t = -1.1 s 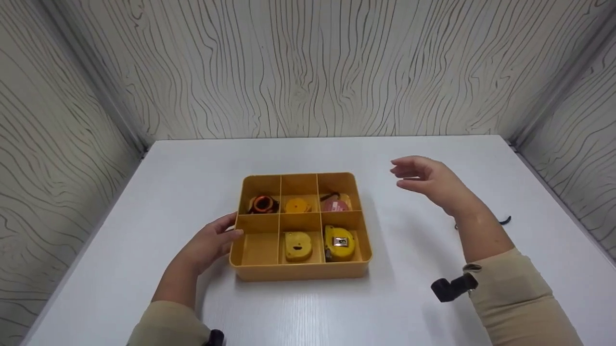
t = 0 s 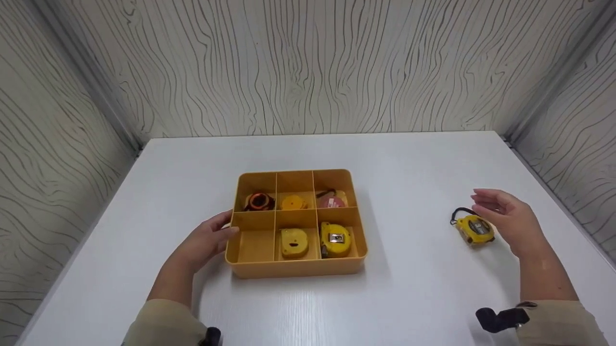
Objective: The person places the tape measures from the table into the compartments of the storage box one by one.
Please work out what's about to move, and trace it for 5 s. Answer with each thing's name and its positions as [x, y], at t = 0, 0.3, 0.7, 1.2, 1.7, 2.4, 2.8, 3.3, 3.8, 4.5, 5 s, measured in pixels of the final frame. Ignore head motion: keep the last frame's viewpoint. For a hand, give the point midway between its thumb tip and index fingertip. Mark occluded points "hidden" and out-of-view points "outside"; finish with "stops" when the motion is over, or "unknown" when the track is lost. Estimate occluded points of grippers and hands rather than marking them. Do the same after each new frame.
yellow tape measure with black strap: [475, 230] [475, 230] [475, 229] [477, 230] [477, 231] [479, 225] [475, 212] [470, 205] [458, 201] [443, 179] [424, 155]
right hand: [480, 208] [484, 217] [482, 229] [482, 234] [482, 236] [485, 231] [481, 220] [476, 212] [465, 208] [447, 187] [429, 163]

